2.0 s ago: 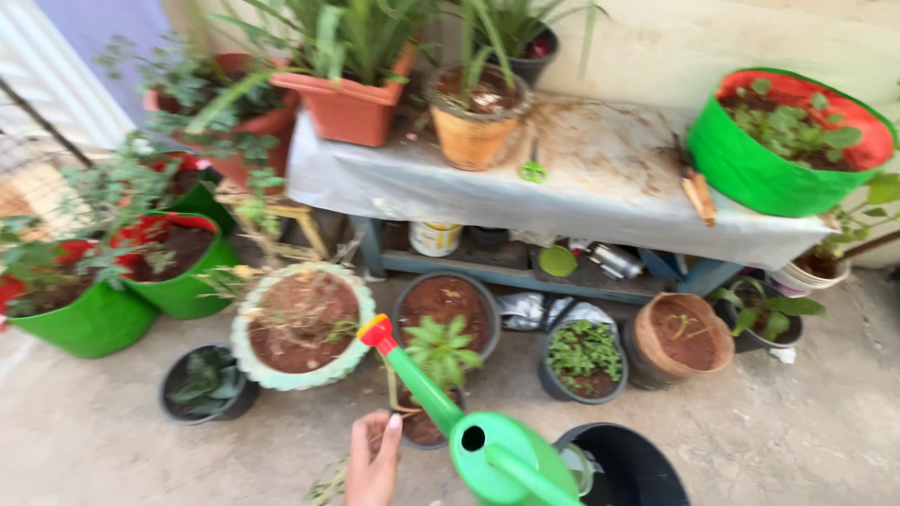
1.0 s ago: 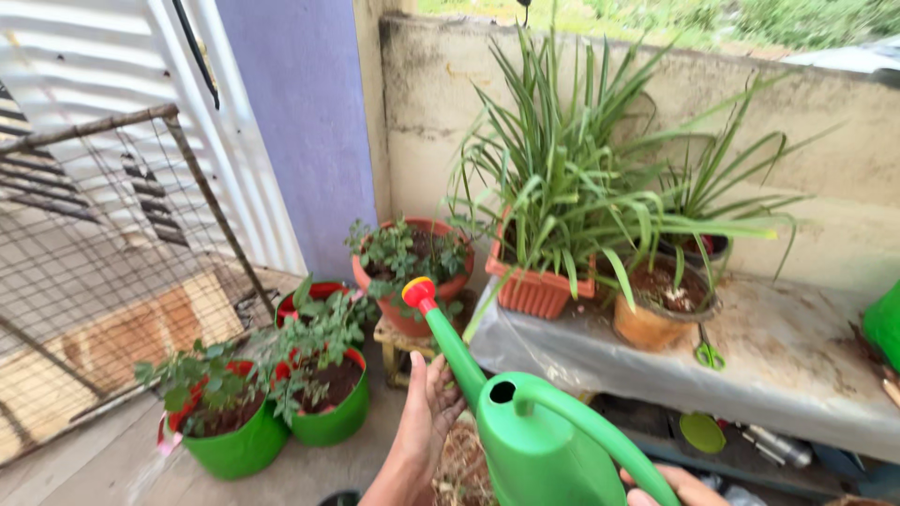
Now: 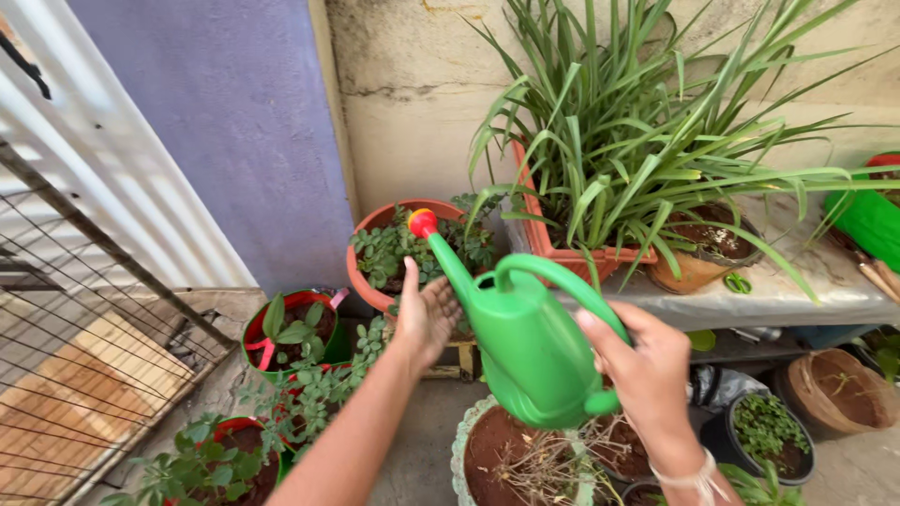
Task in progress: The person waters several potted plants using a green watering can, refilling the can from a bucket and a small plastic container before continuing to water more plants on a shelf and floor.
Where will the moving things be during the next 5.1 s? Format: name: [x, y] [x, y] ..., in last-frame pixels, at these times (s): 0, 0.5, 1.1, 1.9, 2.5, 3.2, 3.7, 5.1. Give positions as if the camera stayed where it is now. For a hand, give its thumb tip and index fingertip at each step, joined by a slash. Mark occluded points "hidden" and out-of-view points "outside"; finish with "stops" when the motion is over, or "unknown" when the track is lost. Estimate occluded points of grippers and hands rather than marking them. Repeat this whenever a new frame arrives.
green watering can: [532, 344] [522, 284] [466, 246] [448, 250] [484, 273] [513, 298] [533, 302] [517, 279]
left hand: [405, 261]/[456, 274] [429, 239]/[460, 255] [411, 238]/[439, 237] [400, 261]/[421, 256] [430, 292]/[444, 286] [458, 304]/[471, 300] [486, 282]/[508, 283] [482, 258]/[508, 254]
right hand: [587, 320]/[584, 308] [549, 236]/[549, 237] [486, 185]/[490, 192] [452, 197]/[457, 198] [484, 236]/[490, 230] [515, 261]/[525, 257] [541, 239]/[550, 247] [523, 219]/[537, 221]

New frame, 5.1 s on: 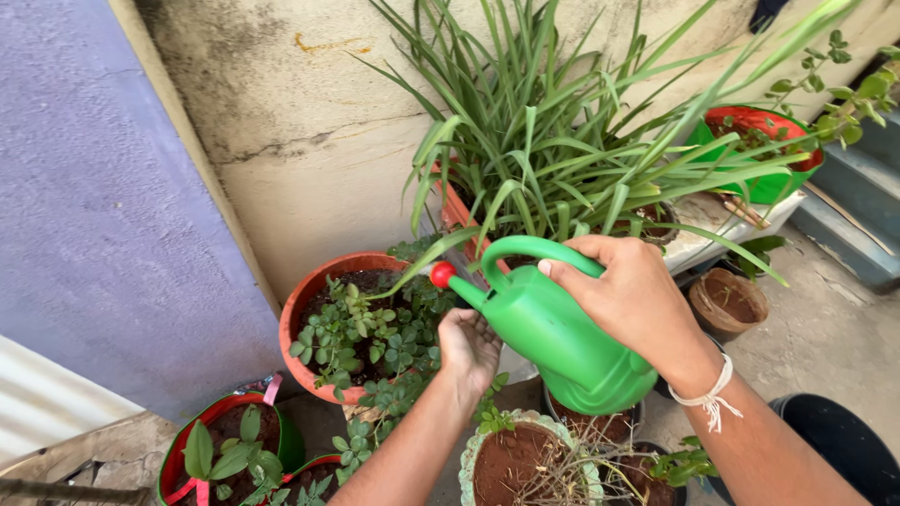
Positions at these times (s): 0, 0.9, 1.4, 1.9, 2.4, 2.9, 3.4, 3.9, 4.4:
green watering can: [562, 337] [518, 387] [517, 380] [521, 359] [546, 359] [544, 339] [476, 295] [455, 317] [477, 317]
left hand: [470, 308]/[494, 294] [445, 380]/[465, 362] [435, 375]/[457, 355] [432, 354]/[452, 341] [457, 347]/[477, 329] [449, 323]/[474, 306] [388, 300]/[414, 287] [375, 337]/[395, 320] [390, 313]/[416, 299]
right hand: [549, 269]/[556, 264] [495, 357]/[492, 333] [498, 345]/[500, 324] [505, 321]/[505, 301] [520, 303]/[532, 290] [520, 279]/[529, 265] [437, 230]/[448, 221] [406, 271]/[416, 256] [440, 250]/[451, 236]

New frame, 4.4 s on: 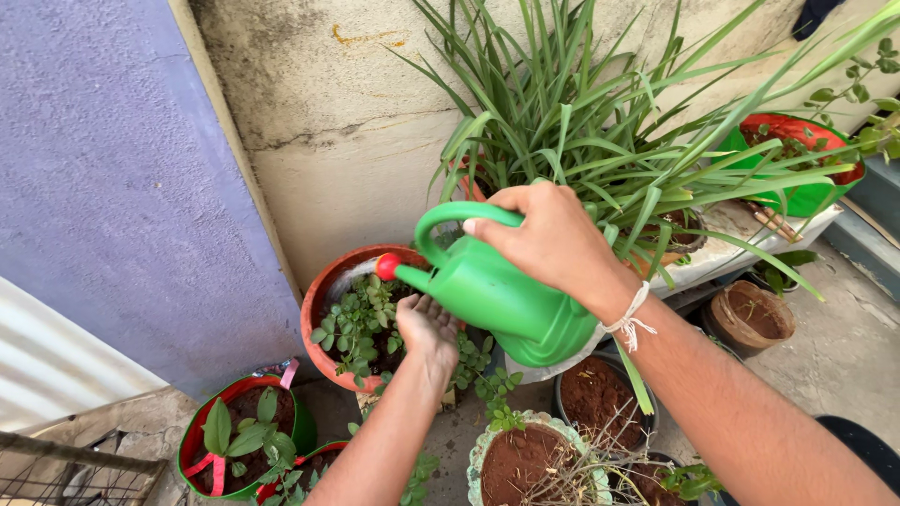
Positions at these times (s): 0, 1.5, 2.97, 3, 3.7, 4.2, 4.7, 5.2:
green watering can: [506, 298] [480, 344] [566, 347] [567, 345] [549, 321] [546, 322] [518, 295] [495, 301]
left hand: [414, 295]/[440, 284] [426, 348]/[447, 328] [491, 340]/[515, 334] [492, 338]/[518, 332] [480, 308]/[507, 306] [479, 302]/[508, 298] [457, 280]/[484, 273] [435, 301]/[451, 293]
right hand: [474, 229]/[484, 217] [447, 319]/[452, 298] [528, 295]/[532, 283] [531, 292]/[536, 281] [522, 272]/[529, 258] [514, 268]/[523, 256] [492, 247]/[500, 233] [468, 263]/[476, 240]

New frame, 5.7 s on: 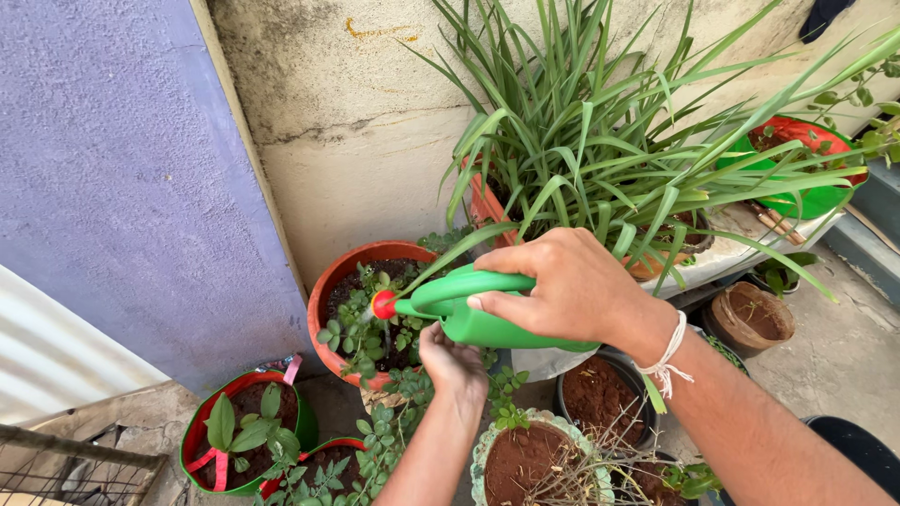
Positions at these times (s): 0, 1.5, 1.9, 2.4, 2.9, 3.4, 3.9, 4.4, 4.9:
green watering can: [506, 318] [497, 251] [497, 270] [542, 289] [567, 365] [774, 476] outside outside outside
left hand: [433, 322]/[450, 310] [420, 263]/[440, 252] [421, 302]/[440, 286] [442, 293]/[460, 282] [445, 301]/[465, 293] [677, 373]/[663, 357] outside/[876, 462] outside outside
right hand: [478, 302]/[483, 270] [449, 189]/[458, 171] [454, 239]/[453, 215] [516, 218]/[526, 206] [636, 363]/[639, 372] [870, 503]/outside outside outside outside

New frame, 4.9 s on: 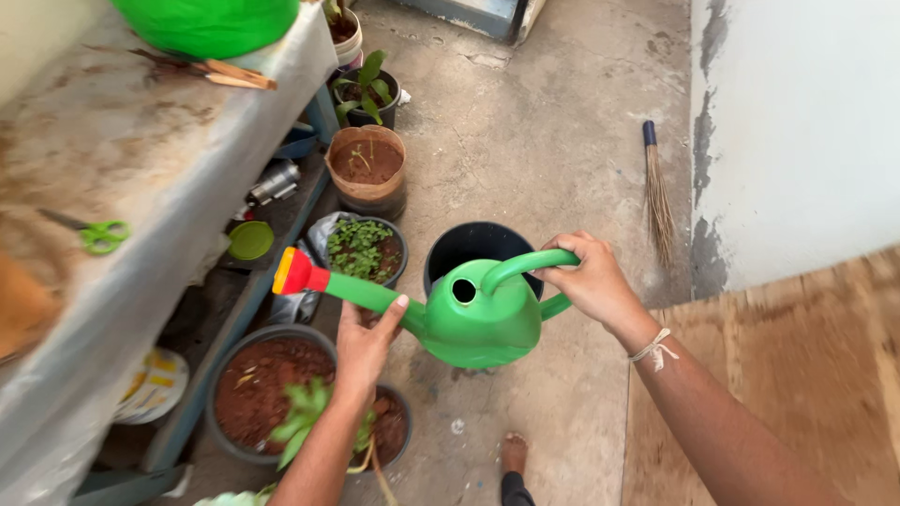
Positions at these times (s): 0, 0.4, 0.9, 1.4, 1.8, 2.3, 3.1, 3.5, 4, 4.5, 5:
green watering can: [481, 313] [484, 248] [483, 265] [454, 271] [455, 281] [449, 281] [456, 300] stops
light green plastic mug: [463, 311] [463, 311] [463, 311] [467, 322] [488, 334] [492, 312] [499, 291] [499, 287] [500, 285] [493, 278] [488, 276]
left hand: [399, 301]/[380, 290] [431, 256]/[415, 252] [441, 279]/[426, 273] [422, 298]/[406, 292] [425, 308]/[410, 305] [430, 303]/[420, 308] [433, 318]/[427, 314] stops
right hand: [534, 271]/[538, 260] [549, 236]/[565, 211] [487, 325]/[488, 319] [465, 306]/[463, 298] [499, 322]/[502, 324] [520, 317]/[517, 315] [533, 293]/[535, 294] [533, 289]/[537, 296] [533, 286]/[536, 294] [524, 278]/[531, 287] [521, 279]/[521, 273]

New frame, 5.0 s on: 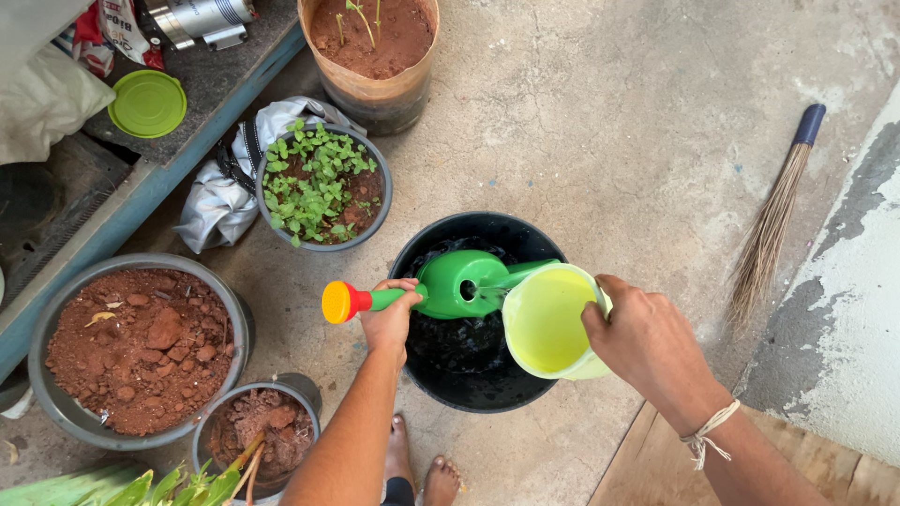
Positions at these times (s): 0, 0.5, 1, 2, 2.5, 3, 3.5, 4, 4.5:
green watering can: [463, 284] [464, 287] [462, 289] [457, 254] [438, 216] [447, 226] [437, 238] [450, 279] [460, 287]
light green plastic mug: [554, 322] [541, 320] [540, 320] [551, 361] [496, 290] [475, 336] [526, 345] [563, 343] [572, 324]
left hand: [419, 298]/[411, 291] [422, 300]/[414, 292] [423, 302]/[414, 293] [392, 259]/[382, 252] [362, 228]/[351, 222] [371, 237]/[360, 229] [357, 232]/[346, 226] [397, 283]/[390, 276] [411, 289]/[408, 282]
right hand: [596, 309]/[597, 291] [572, 312]/[567, 260] [567, 308]/[566, 262] [555, 324]/[542, 289] [498, 337]/[477, 302] [507, 316]/[499, 316] [584, 322]/[576, 327] [649, 334]/[651, 337] [649, 314]/[658, 316]

